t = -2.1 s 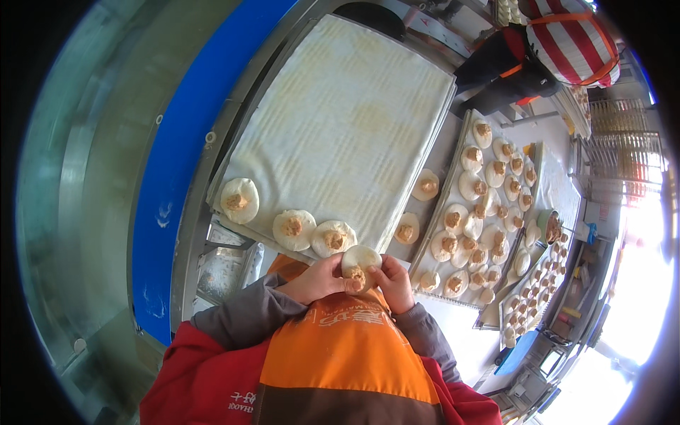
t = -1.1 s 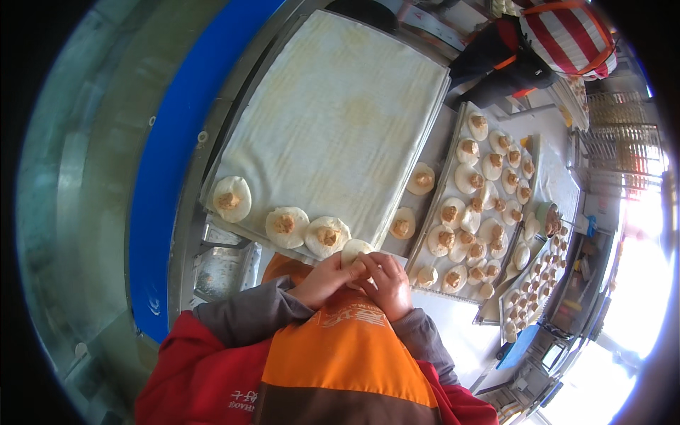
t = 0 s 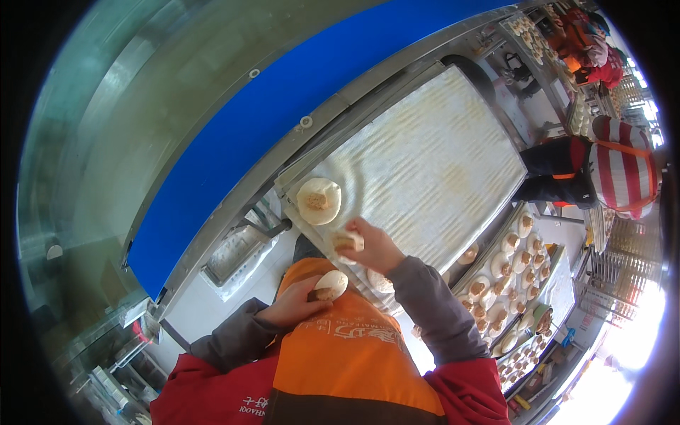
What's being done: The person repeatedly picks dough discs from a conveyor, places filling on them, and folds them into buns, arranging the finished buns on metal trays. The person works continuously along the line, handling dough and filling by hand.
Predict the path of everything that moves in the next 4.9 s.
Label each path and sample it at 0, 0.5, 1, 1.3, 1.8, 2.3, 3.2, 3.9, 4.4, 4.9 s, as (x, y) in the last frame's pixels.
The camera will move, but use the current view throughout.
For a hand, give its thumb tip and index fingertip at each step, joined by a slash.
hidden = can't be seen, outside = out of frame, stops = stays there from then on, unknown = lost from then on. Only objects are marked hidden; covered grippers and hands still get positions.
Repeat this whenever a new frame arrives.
dough disc with filling: (329, 287) (340, 281) (319, 264) (331, 272) (396, 289) stops
dough disc with filling: (378, 279) (386, 273) (378, 276) (372, 261) stops
left hand: (331, 305)/(334, 283) (338, 287)/(345, 270) (319, 269)/(323, 250) (330, 281)/(336, 259) (397, 297)/(402, 277) (393, 287)/(410, 267) (442, 365)/(450, 353) (440, 367)/(444, 353) (473, 332)/(476, 324) (491, 312)/(497, 310)
right hand: (344, 253)/(347, 230) (391, 270)/(398, 254) (372, 286)/(379, 268) (376, 268)/(387, 245) (398, 294)/(399, 286) (419, 314)/(426, 306) (500, 332)/(508, 324) (499, 337)/(506, 333) (503, 340)/(509, 339) (483, 319)/(491, 315)

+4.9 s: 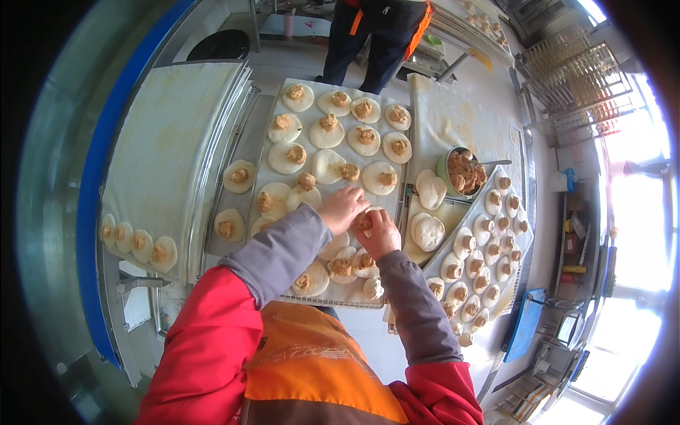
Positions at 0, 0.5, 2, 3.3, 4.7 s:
dough wrapper for a bun: hidden hidden (434, 241) (372, 265) (318, 293)
left hand: (356, 214)/(365, 206) (343, 220)/(354, 209) (349, 261)/(355, 247) (378, 268)/(379, 259) (319, 296)/(328, 284)
right hand: (356, 229)/(367, 217) (371, 230)/(382, 213) (433, 239)/(436, 228) (384, 281)/(392, 258) (331, 301)/(335, 292)

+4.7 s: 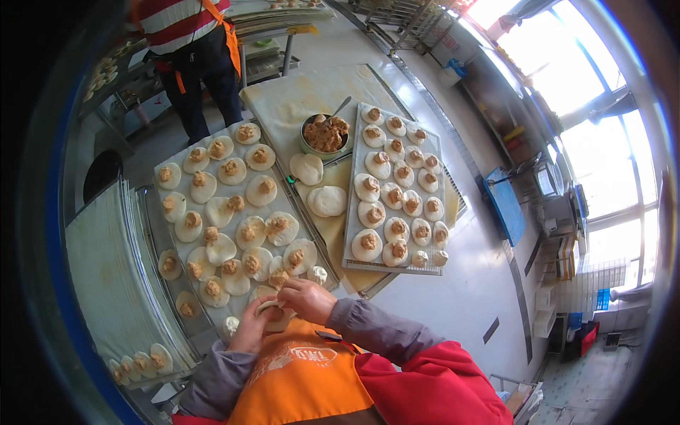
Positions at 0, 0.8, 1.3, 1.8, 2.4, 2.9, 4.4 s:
dough wrapper for a bun: (272, 309) (283, 314) (284, 313) (269, 312) (245, 333) (222, 354) (368, 309)
left hand: (275, 311)/(277, 298) (280, 316)/(282, 303) (278, 314)/(283, 300) (284, 311)/(285, 293) (264, 301)/(281, 298) (258, 300)/(276, 304) (332, 283)/(354, 300)
right hand: (284, 309)/(281, 299) (288, 314)/(284, 306) (289, 314)/(286, 307) (296, 308)/(290, 300) (286, 310)/(280, 305) (276, 312)/(270, 310) (355, 305)/(355, 299)

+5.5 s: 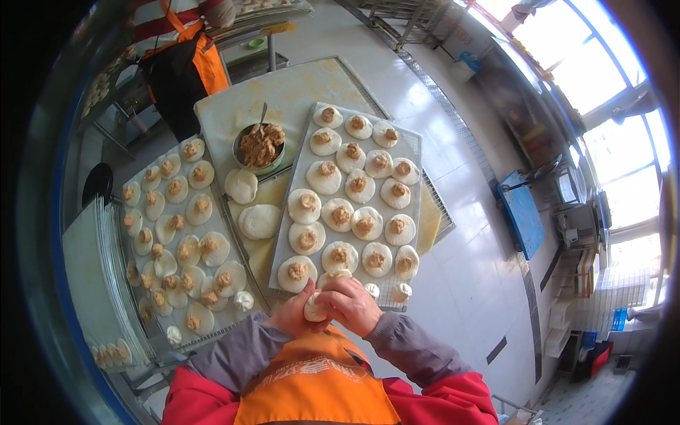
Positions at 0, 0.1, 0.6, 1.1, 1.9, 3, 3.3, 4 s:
dough wrapper for a bun: (317, 307) (329, 290) (419, 139) (407, 140) (317, 167) stops
dough wrapper with filling: (199, 320) (199, 320) (199, 320) (199, 320) (204, 320) (193, 343) (199, 346) (209, 351)
left hand: (308, 277)/(331, 301) (312, 265)/(341, 285) (247, 298)/(255, 296) (251, 326)/(257, 321) (210, 322)/(199, 310) (192, 341)/(198, 336) (202, 342)/(206, 333) (222, 350)/(226, 338)
right hand: (322, 313)/(318, 295) (326, 312)/(321, 278) (410, 143)/(422, 132) (413, 151)/(413, 136) (219, 320)/(204, 307) (214, 339)/(213, 329) (214, 339)/(212, 331) (216, 349)/(207, 341)

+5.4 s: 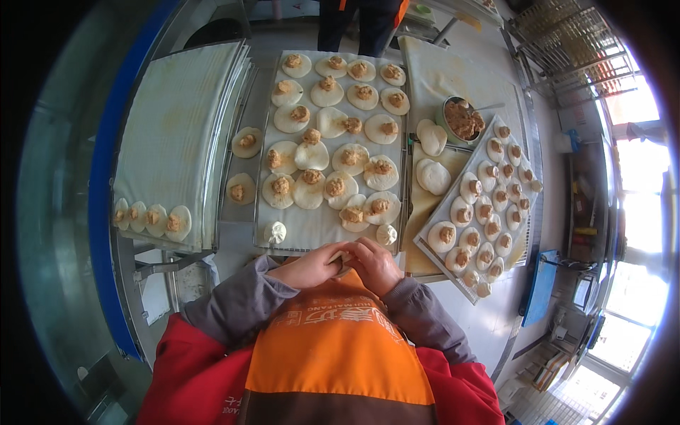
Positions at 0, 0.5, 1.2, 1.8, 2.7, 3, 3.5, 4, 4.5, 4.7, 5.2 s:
dough wrapper with filling: (342, 262) (335, 262) (334, 257) (327, 260) (319, 271) (319, 264) (312, 243) hidden hidden hidden hidden
left hand: (341, 261)/(351, 243) (340, 260)/(353, 256) (328, 234)/(345, 245) (324, 232)/(344, 246) (321, 241)/(338, 271) (311, 247)/(329, 256) (292, 242)/(291, 228) (337, 225)/(338, 210) (379, 214)/(372, 197) (376, 218)/(373, 198) (384, 205)/(387, 202)
right hand: (349, 261)/(349, 253) (344, 264)/(341, 257) (347, 255)/(345, 246) (342, 257)/(343, 253) (334, 273)/(332, 266) (327, 266)/(329, 259) (318, 256)/(316, 232) (342, 244)/(337, 232) (389, 200)/(391, 191) (392, 206)/(392, 200) (404, 218)/(402, 212)

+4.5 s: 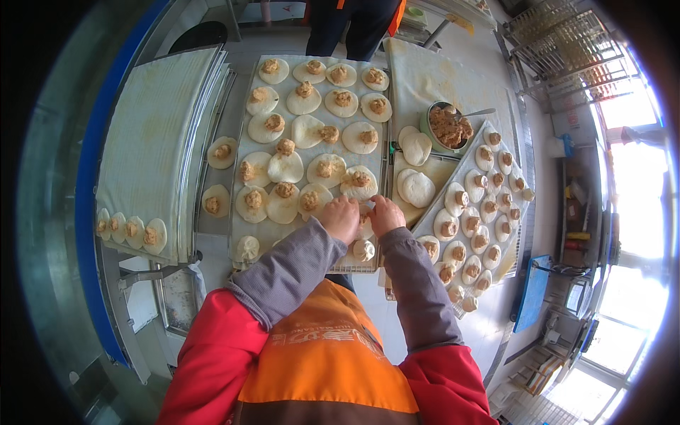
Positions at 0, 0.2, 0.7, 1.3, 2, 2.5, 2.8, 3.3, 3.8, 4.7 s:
dough wrapper with filling: (363, 218) (362, 221) (363, 235) (338, 284) (329, 296) (323, 296) (326, 283) (322, 296) (323, 292) (318, 284)
left hand: (359, 227)/(351, 209) (355, 231)/(352, 210) (358, 222)/(363, 217) (344, 294)/(344, 270) (333, 294)/(341, 284) (331, 289)/(339, 277) (329, 284)/(335, 267) (330, 298)/(341, 293) (319, 266)/(334, 278) (314, 266)/(329, 274)
right hand: (370, 212)/(372, 202) (371, 219)/(372, 213) (382, 234)/(381, 226) (351, 280)/(353, 269) (337, 293)/(335, 283) (339, 289)/(334, 282) (342, 284)/(338, 275) (334, 295)/(327, 287) (332, 289)/(327, 281) (333, 288)/(333, 282)

